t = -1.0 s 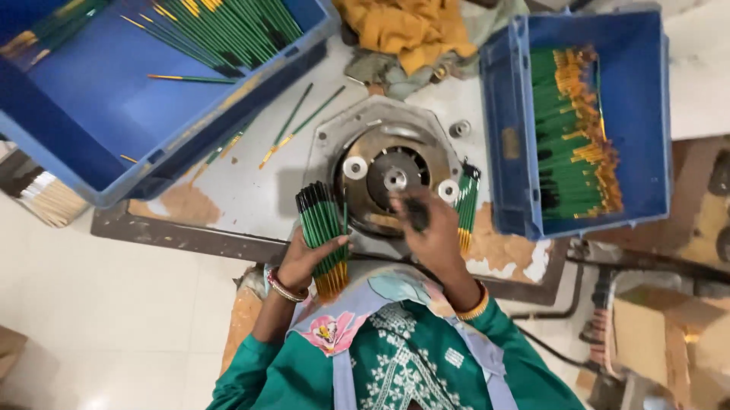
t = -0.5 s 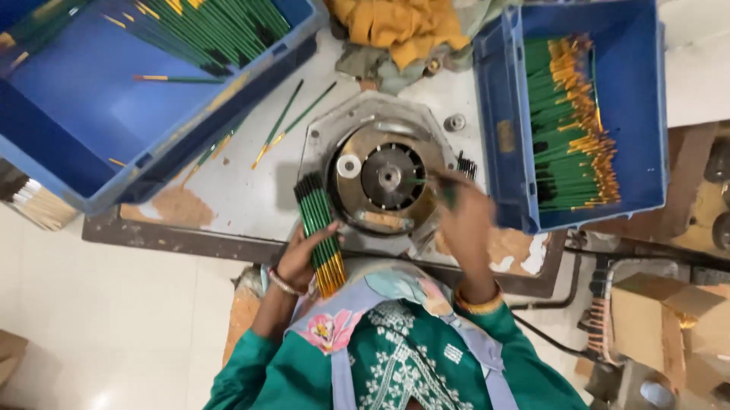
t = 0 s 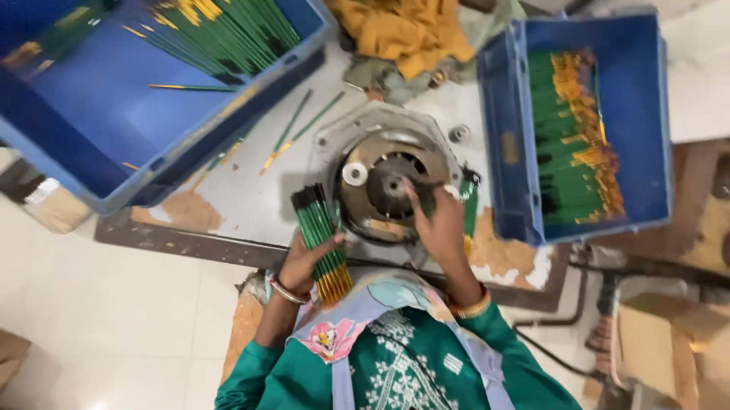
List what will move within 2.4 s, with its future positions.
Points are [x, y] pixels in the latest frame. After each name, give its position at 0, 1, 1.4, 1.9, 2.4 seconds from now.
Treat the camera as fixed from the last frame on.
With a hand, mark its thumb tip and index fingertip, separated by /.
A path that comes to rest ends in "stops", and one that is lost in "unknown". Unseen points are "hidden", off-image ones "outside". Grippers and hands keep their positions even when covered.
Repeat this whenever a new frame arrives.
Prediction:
small bunch of green paintbrushes: [424, 197] [405, 181] [399, 215] [411, 190] [430, 211]
left hand: [337, 234]/[334, 228] [331, 229]/[329, 222] [353, 243]/[348, 233] [338, 237]/[334, 227] [338, 235]/[335, 224]
right hand: [409, 191]/[417, 183] [403, 191]/[403, 167] [382, 225]/[389, 205] [411, 199]/[422, 193] [410, 202]/[410, 193]

